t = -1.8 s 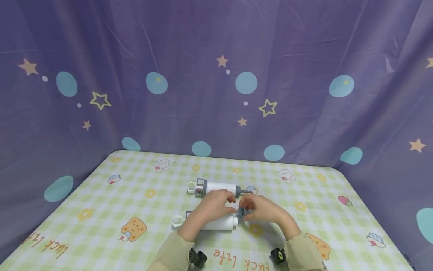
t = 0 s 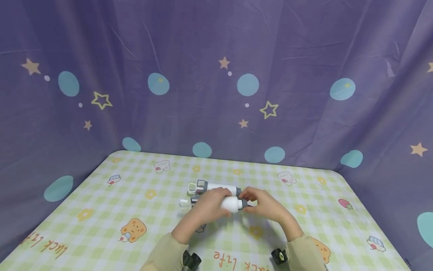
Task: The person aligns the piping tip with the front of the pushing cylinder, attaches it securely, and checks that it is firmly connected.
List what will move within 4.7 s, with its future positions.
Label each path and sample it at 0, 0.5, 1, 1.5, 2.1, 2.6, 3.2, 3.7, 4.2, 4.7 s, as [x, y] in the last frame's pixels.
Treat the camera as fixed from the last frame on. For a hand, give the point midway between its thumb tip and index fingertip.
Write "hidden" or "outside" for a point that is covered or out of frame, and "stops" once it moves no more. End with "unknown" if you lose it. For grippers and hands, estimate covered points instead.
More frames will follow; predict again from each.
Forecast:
left hand: [226, 207] [227, 199] stops
right hand: [236, 205] [235, 197] [236, 197] [236, 194] [237, 193] [236, 197] stops

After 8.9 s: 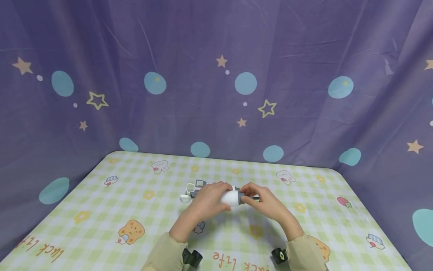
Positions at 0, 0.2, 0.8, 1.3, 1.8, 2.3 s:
white icing syringe cylinder: [216, 197] [215, 198] [214, 200] [213, 206] [214, 211] [214, 212]
gray piping tip: [245, 198] [245, 198] [244, 199] [242, 207] [243, 211] [243, 212]
left hand: [227, 200] [227, 199] [226, 202] [225, 210] stops
right hand: [235, 196] [234, 198] [232, 200] [231, 208] [231, 211] [233, 211]

